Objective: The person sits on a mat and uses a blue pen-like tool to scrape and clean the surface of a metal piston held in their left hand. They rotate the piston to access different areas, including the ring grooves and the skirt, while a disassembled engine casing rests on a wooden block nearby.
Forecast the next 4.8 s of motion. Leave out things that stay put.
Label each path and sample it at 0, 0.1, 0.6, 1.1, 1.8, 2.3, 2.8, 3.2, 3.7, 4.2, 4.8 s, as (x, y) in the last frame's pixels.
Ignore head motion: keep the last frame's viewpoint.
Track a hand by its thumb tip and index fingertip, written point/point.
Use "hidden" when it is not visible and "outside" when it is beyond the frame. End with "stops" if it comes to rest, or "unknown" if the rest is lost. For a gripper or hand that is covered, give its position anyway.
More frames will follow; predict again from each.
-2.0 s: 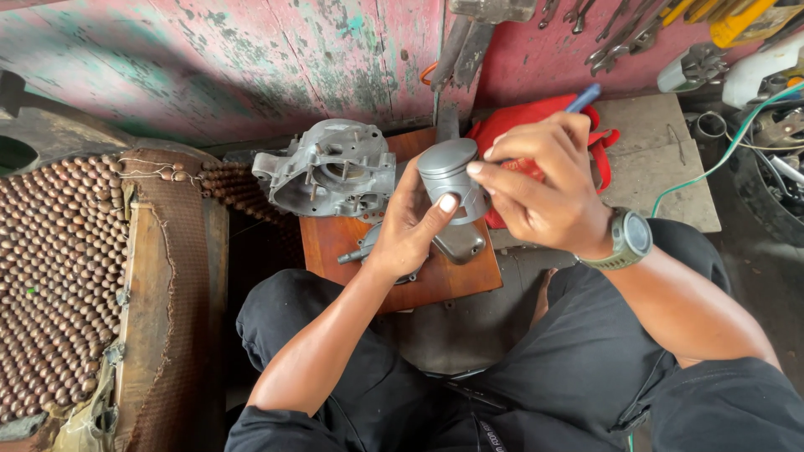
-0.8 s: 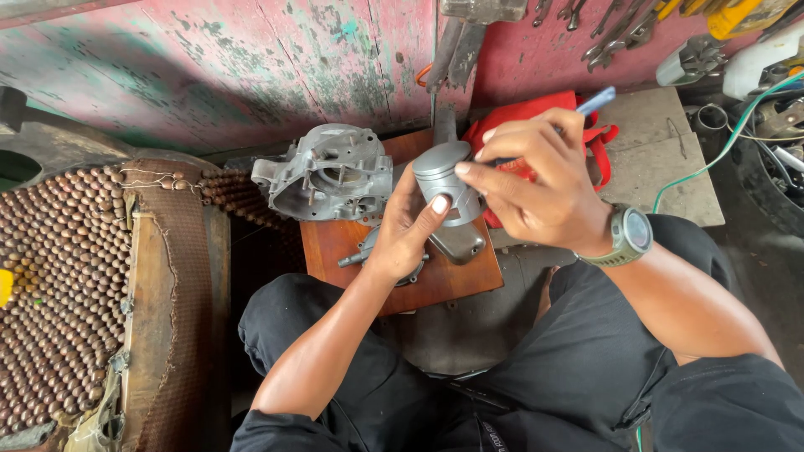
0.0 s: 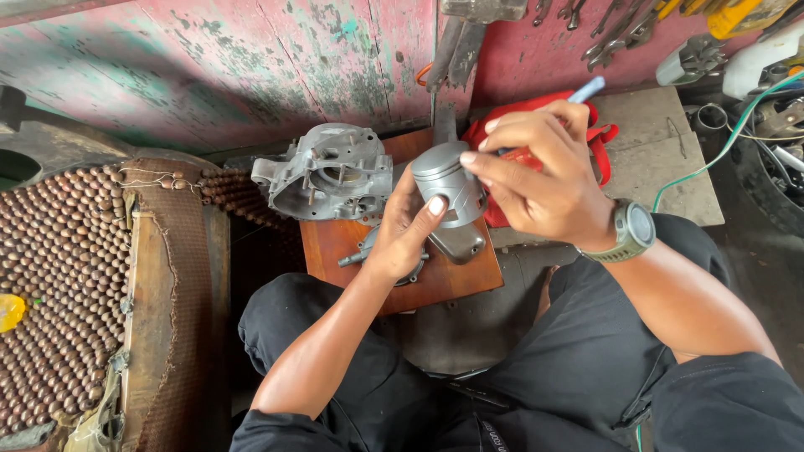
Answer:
blue pen-like scraping tool: (577, 98) (550, 93) (576, 118) (582, 102) (582, 92) (577, 119) (578, 121) (590, 113) (565, 135) (601, 105) (598, 115)
right hand: (488, 162)/(466, 160) (492, 150)/(472, 145) (467, 194)/(448, 191) (488, 167)/(464, 159) (495, 155)/(470, 153) (465, 199)/(444, 194) (487, 186)/(454, 178) (491, 185)/(456, 172) (465, 215)/(434, 208) (499, 168)/(467, 154) (491, 197)/(455, 183)

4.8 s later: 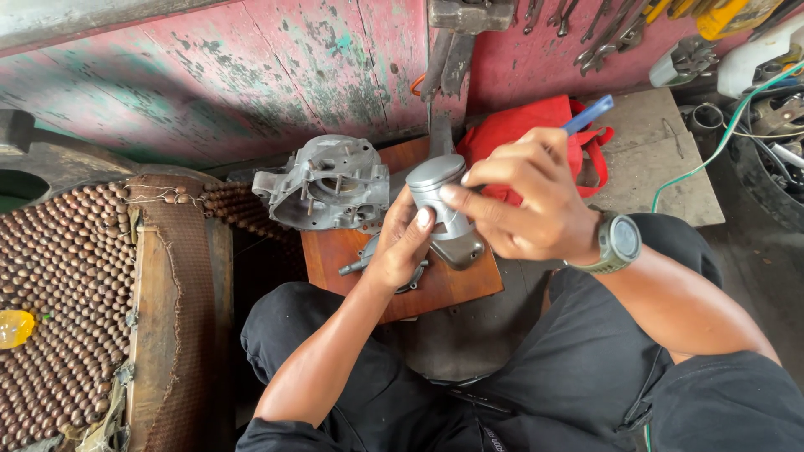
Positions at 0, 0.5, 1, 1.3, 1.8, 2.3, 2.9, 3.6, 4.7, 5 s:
blue pen-like scraping tool: (578, 122) (552, 142) (583, 113) (552, 144) (581, 113) (556, 143) (566, 132) (580, 115) (557, 136) (538, 151)
left hand: (426, 212)/(447, 169) (428, 206)/(446, 175) (425, 217)/(444, 168) (425, 209)/(444, 174) (424, 219)/(442, 170) (424, 210)/(446, 178) (422, 214)/(439, 174) (421, 213)/(438, 157) (407, 205)/(423, 151) (411, 205)/(427, 145)
right hand: (478, 204)/(443, 191) (449, 230)/(423, 223) (490, 176)/(454, 171) (451, 229)/(423, 224) (493, 175)/(453, 171) (458, 230)/(424, 223) (473, 215)/(439, 206) (489, 179)/(452, 171) (462, 211)/(433, 215) (448, 231)/(422, 235)

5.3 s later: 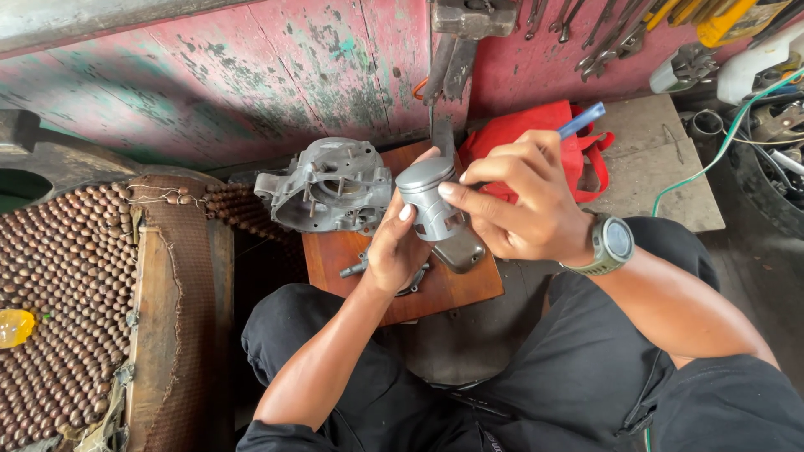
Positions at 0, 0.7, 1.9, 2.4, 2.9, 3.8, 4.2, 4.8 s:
silver metal piston: (431, 197) (427, 199) (424, 196) (424, 208) (426, 201) (420, 205) (416, 205) (422, 202)
blue pen-like scraping tool: (573, 127) (563, 136) (542, 156) (565, 132) (542, 162) (539, 158) (540, 153) (526, 160)
left hand: (406, 210)/(426, 151) (404, 212)/(425, 151) (403, 209)/(425, 156) (395, 211)/(426, 154) (400, 213)/(432, 155) (400, 218)/(426, 158) (389, 211)/(425, 156) (400, 215)/(432, 156)
right hand: (475, 193)/(445, 194) (465, 207)/(437, 210) (451, 233)/(419, 236) (472, 201)/(442, 201) (452, 246)/(425, 248) (453, 235)/(423, 239) (458, 219)/(430, 221) (448, 242)/(420, 252)

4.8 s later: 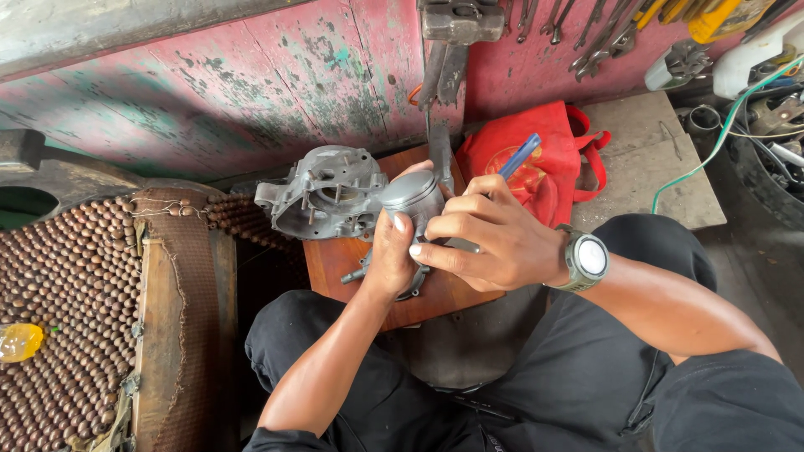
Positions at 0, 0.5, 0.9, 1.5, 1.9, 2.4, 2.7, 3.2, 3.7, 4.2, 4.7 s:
blue pen-like scraping tool: (515, 162) (509, 159) (530, 132) (532, 148) (531, 139) (537, 139) (535, 134) (515, 168) (536, 135) (527, 152) (507, 132)
left hand: (394, 219)/(425, 161) (398, 217)/(420, 160) (381, 219)/(415, 160) (386, 217)/(419, 161) (383, 219)/(418, 162) (378, 219)/(419, 162) (371, 222)/(418, 164) (392, 217)/(426, 164) (379, 219)/(414, 162) stops
right hand: (441, 244)/(415, 255) (447, 241)/(422, 250) (455, 195)/(430, 200) (446, 225)/(420, 233) (452, 207)/(424, 216) (449, 213)/(425, 221) (453, 198)/(430, 205) (436, 248)/(410, 264) (453, 209)/(424, 218) (444, 230)/(417, 241) (451, 199)/(427, 207)

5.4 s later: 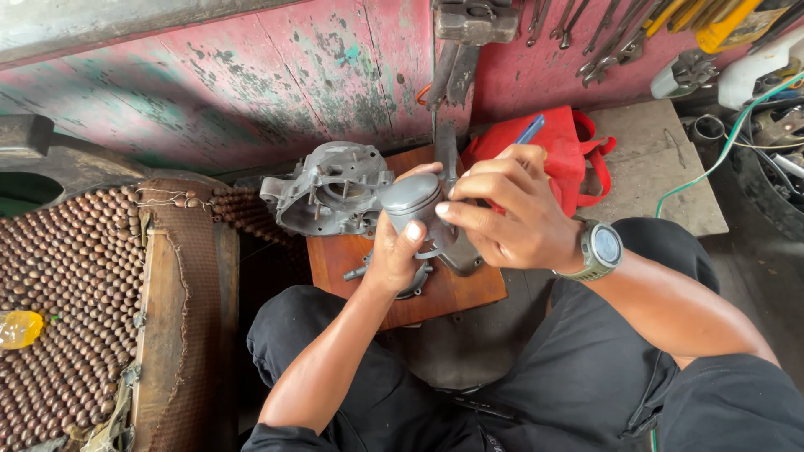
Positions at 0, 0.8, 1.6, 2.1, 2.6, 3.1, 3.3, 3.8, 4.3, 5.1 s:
blue pen-like scraping tool: (528, 134) (545, 150) (543, 153) (543, 135) (542, 136) (551, 140) (552, 135) (555, 125) (546, 141) (536, 152)
left hand: (414, 227)/(431, 166) (410, 220)/(427, 168) (408, 217)/(426, 160) (398, 225)/(432, 166) (397, 226)/(415, 147) (415, 226)/(421, 166) (411, 221)/(420, 161) (394, 205)/(417, 151) (404, 210)/(424, 153) (401, 211)/(427, 156)
right hand: (459, 205)/(440, 213) (461, 220)/(435, 230) (456, 231)/(433, 238) (466, 204)/(445, 206) (467, 206)/(443, 210) (468, 212)/(443, 222) (471, 208)/(446, 220) (471, 192)/(448, 196) (465, 216)/(434, 221) (461, 218)/(432, 227)

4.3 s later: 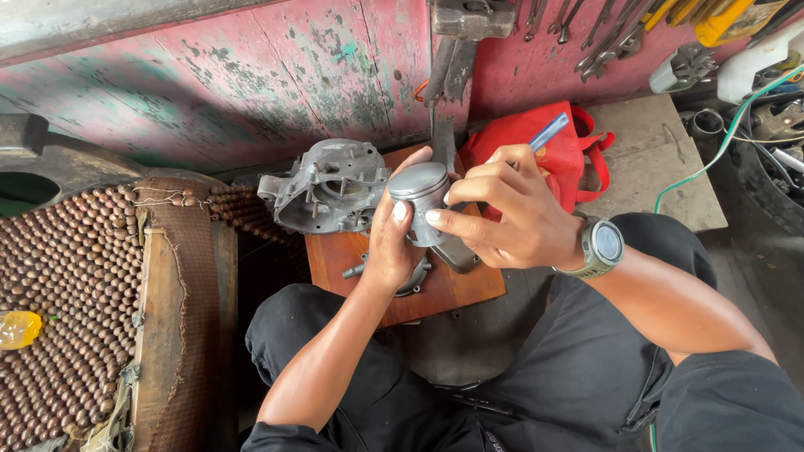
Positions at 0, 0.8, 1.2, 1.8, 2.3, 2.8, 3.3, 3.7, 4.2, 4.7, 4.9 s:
left hand: (401, 207)/(420, 150) (398, 208)/(424, 152) (397, 206)/(423, 150) (397, 206)/(426, 153) (400, 205)/(427, 154) (405, 202)/(422, 155) (399, 200)/(419, 156) (392, 199)/(423, 154) (400, 205)/(422, 150) (395, 190)/(431, 151) (401, 198)/(430, 152)
right hand: (461, 212)/(431, 218) (457, 215)/(428, 224) (463, 198)/(441, 199) (466, 196)/(444, 199) (467, 199)/(440, 205) (459, 213)/(432, 222) (462, 205)/(435, 212) (464, 188)/(442, 188) (465, 177)/(448, 169) (461, 181)/(449, 170) (472, 169)/(462, 162)

